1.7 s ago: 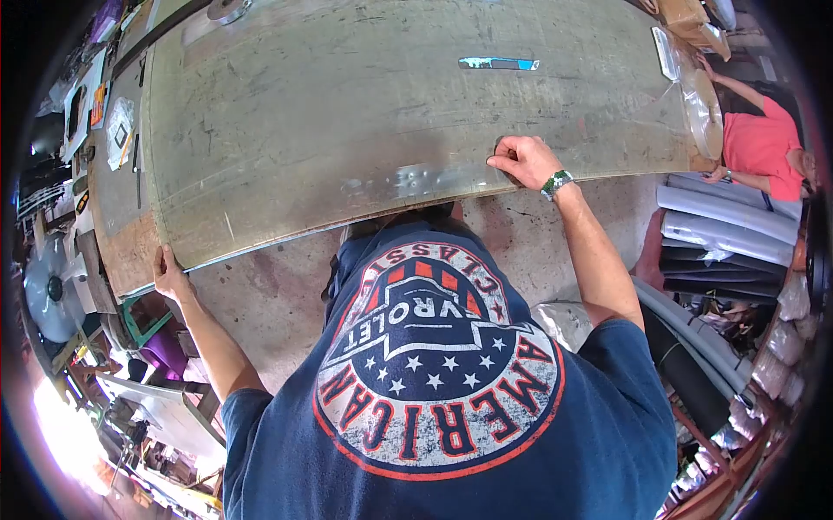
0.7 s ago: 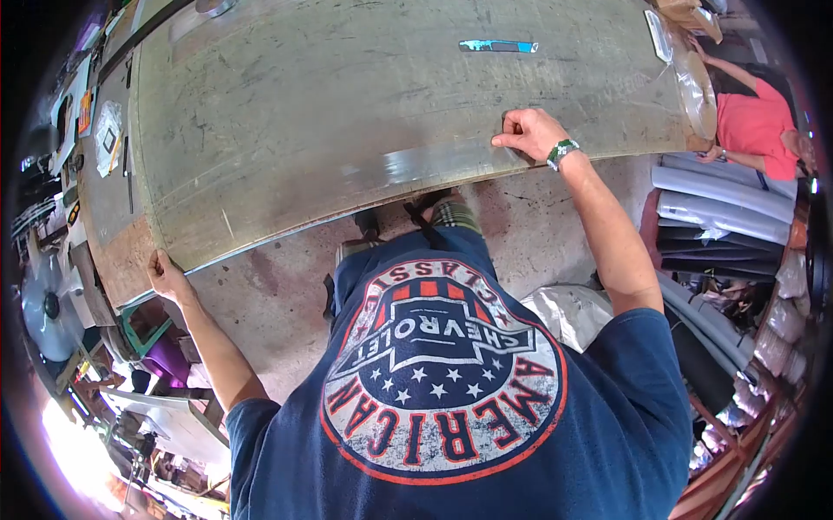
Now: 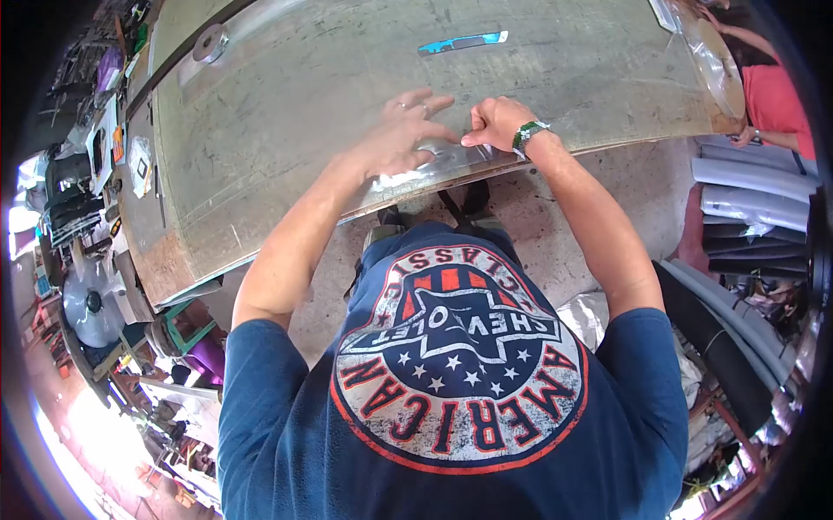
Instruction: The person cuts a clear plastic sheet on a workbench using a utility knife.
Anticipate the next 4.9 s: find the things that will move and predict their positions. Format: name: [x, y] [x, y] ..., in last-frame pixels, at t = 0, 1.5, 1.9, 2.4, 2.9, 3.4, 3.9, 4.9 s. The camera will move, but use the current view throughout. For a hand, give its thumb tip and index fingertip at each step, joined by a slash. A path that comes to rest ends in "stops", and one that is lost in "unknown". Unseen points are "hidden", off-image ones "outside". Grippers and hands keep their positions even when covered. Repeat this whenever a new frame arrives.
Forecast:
blue utility knife: [463, 43] [530, 38] [572, 169] [478, 179] [470, 178] [506, 214] [486, 127] [500, 112]
clear plastic strip: [319, 195] [320, 193] [302, 202] [302, 208] [300, 208] [303, 211] [301, 201] [283, 148]
left hand: [428, 160]/[452, 142] [425, 162]/[452, 143] [425, 163]/[452, 146] [423, 162]/[455, 144] [423, 161]/[454, 144] [416, 161]/[452, 147] [408, 151]/[427, 123] [260, 179]/[257, 181]
right hand: [465, 141]/[485, 130] [501, 25]/[506, 34] [549, 137]/[527, 144] [454, 156]/[451, 150] [446, 153]/[443, 148] [472, 182]/[475, 173] [484, 133]/[492, 107] [397, 33]/[399, 35]

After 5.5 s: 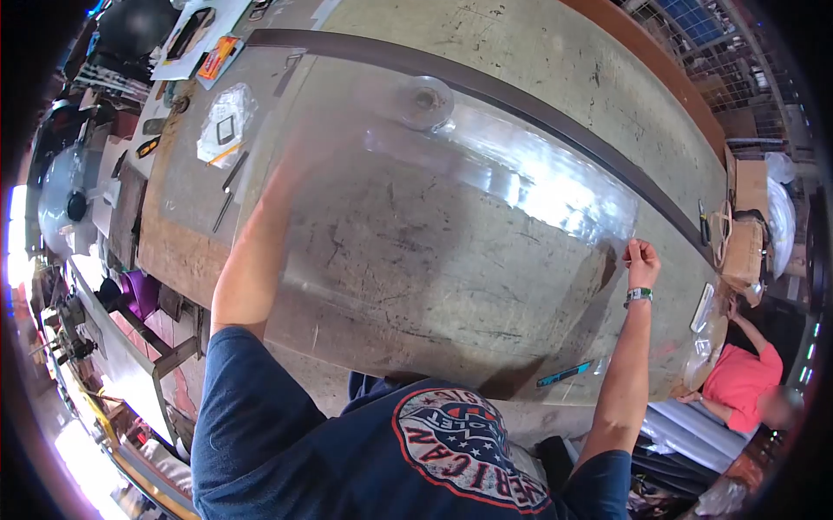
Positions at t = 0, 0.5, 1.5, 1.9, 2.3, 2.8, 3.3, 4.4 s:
blue utility knife: [565, 374] [565, 374] [565, 374] [565, 374] [555, 377] [591, 313] [593, 301] [593, 301]
clear plastic strip: [475, 175] [458, 170] [505, 194] [506, 174] stops
clear plastic strip: hidden hidden hidden hidden hidden hidden [456, 422] [312, 342]
left hand: [352, 131]/[343, 129] [348, 129]/[325, 118] [331, 127]/[328, 116] [388, 255]/[382, 261] [532, 385]/[539, 375] [506, 409]/[506, 406] [422, 427]/[409, 409] [232, 308]/[221, 299]
right hand: [634, 239]/[630, 245] [625, 241]/[624, 246] [628, 257]/[627, 246] [613, 346]/[615, 335] [567, 386]/[573, 378] [606, 330]/[610, 325] [465, 425]/[461, 413] [419, 371]/[423, 371]

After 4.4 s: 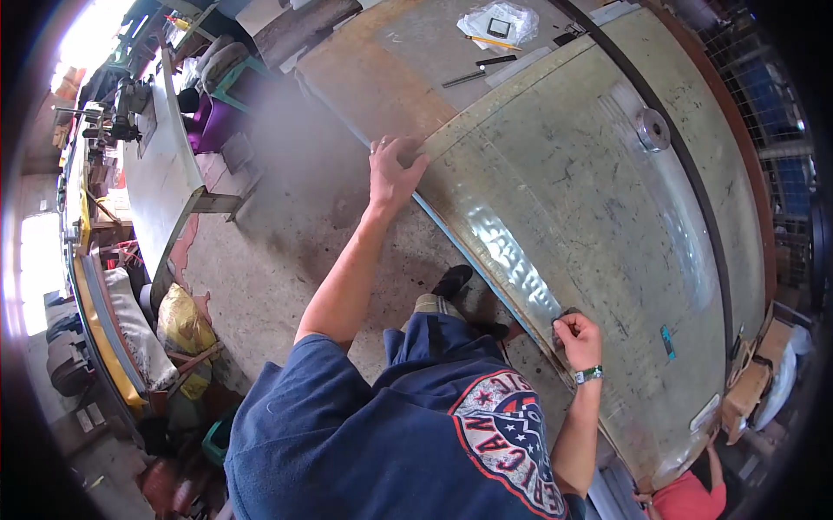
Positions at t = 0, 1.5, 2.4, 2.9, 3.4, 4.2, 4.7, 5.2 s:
blue utility knife: [668, 342] [668, 342] [668, 342] [668, 342] [668, 342] [667, 341] [675, 366] [635, 440]
clear plastic strip: [491, 240] [550, 318] [550, 312] [556, 314] [581, 338] [589, 344] [582, 342] [561, 324]
left hand: [425, 159]/[415, 143] [417, 145]/[409, 134] [415, 144]/[408, 132] [493, 153]/[479, 127] [597, 384]/[608, 392] [596, 381]/[608, 387] stops
right hand: [557, 323]/[558, 326] [605, 391]/[608, 392] [606, 389]/[610, 392] [604, 388]/[610, 392] [606, 391]/[613, 392] [671, 364]/[678, 356] [674, 367]/[674, 364] [649, 431]/[632, 424]

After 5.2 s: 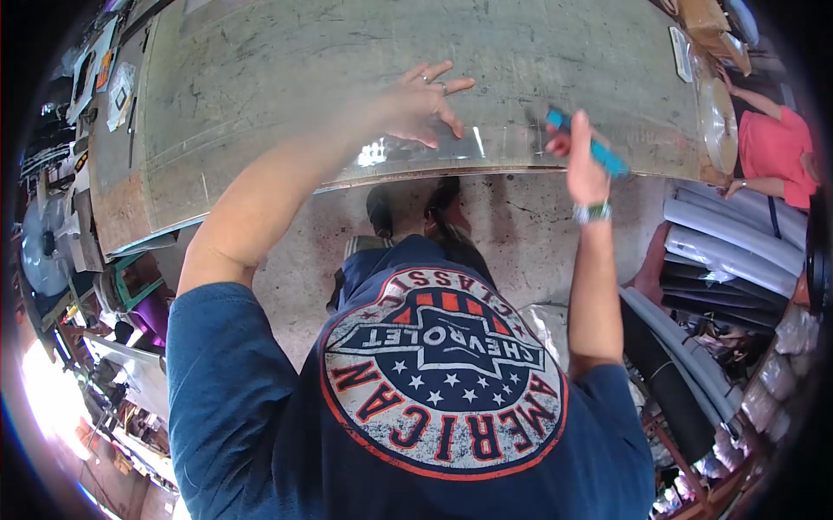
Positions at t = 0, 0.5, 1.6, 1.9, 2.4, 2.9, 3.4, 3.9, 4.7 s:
blue utility knife: [587, 143] [484, 173] [480, 172] [479, 168] [578, 192] [488, 131] [506, 128] [503, 121] [503, 121]
clear plastic strip: [297, 162] hidden [295, 166] [297, 164] [297, 162] [300, 166] [296, 156] [254, 135] outside
right hand: [579, 113]/[552, 131] [466, 152]/[461, 150] [460, 151]/[458, 147] [454, 145]/[455, 149] [542, 168]/[559, 177] [495, 136]/[506, 120] [472, 115]/[473, 88] [340, 53]/[341, 55] outside

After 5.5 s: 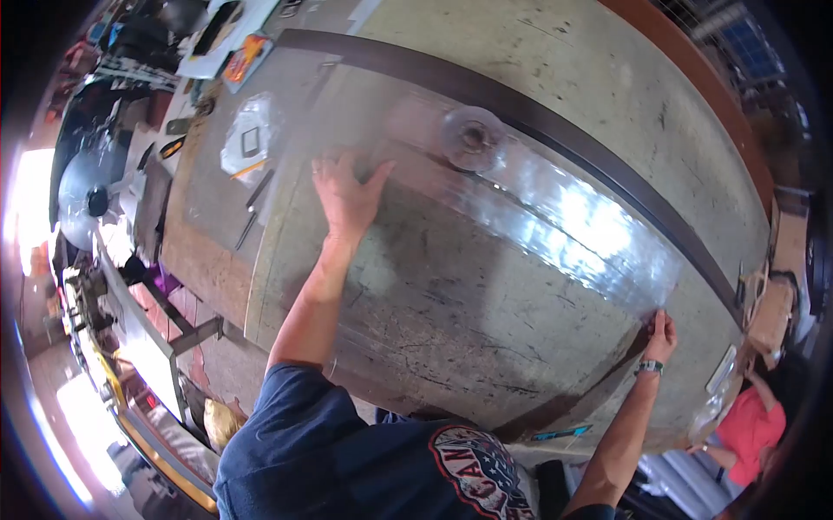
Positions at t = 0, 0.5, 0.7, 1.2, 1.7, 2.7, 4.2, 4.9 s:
blue utility knife: [560, 434] [560, 434] [560, 434] [560, 434] [553, 436] [611, 375] stops
clear plastic strip: [497, 214] [542, 242] [546, 241] [527, 213] stops
clear plastic strip: hidden hidden hidden hidden hidden [376, 417] [329, 370] [438, 402]
left hand: [386, 165]/[365, 151] [368, 159]/[368, 152] [362, 156]/[363, 150] [450, 372]/[441, 373] [535, 442]/[539, 436] [313, 392]/[295, 373] [249, 319]/[242, 310] [244, 296]/[242, 286]
right hand: [661, 311]/[657, 315] [654, 328]/[659, 315] [654, 326]/[659, 314] [592, 437]/[601, 428] [567, 443]/[571, 440] [436, 433]/[440, 425] [415, 412]/[423, 409] [550, 442]/[555, 441]

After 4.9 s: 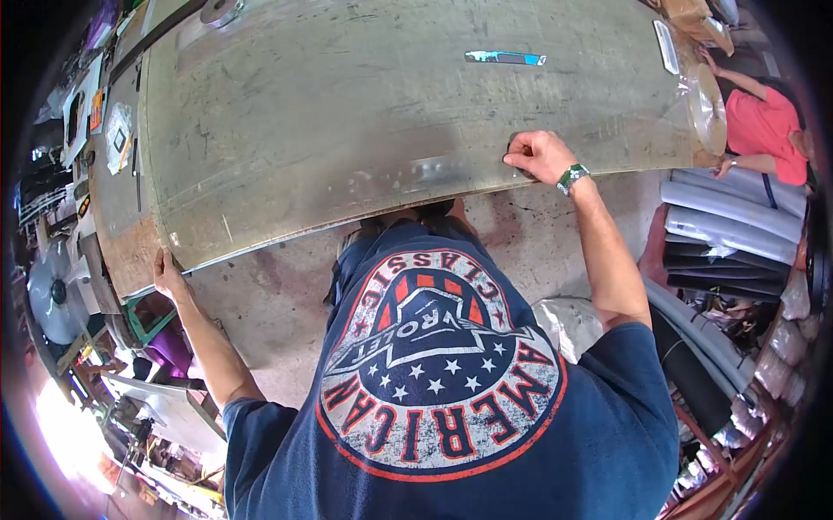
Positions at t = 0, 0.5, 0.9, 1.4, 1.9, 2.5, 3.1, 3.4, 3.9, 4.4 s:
blue utility knife: [505, 57] [505, 57] [505, 57] [505, 57] [505, 57] [493, 60] [584, 92] [560, 212] [499, 197] [495, 195]
clear plastic strip: [345, 198] [350, 191] [344, 189] [346, 189] [366, 181] [363, 184] [345, 193] [339, 197] [325, 205] [323, 203]
left hand: [165, 249]/[163, 246] [164, 250]/[163, 246] [165, 248]/[162, 245] [264, 154]/[244, 135] [453, 168]/[486, 161] [451, 171]/[485, 159] [448, 170]/[483, 160] [444, 166]/[480, 157] stops
right hand: [506, 160]/[515, 159] [511, 157]/[520, 154] [512, 156]/[530, 148] [512, 156]/[529, 144] [513, 159]/[527, 144] [515, 65]/[517, 55] [573, 75]/[565, 93] [547, 189]/[529, 190] [484, 175]/[478, 170] [479, 172]/[475, 166]

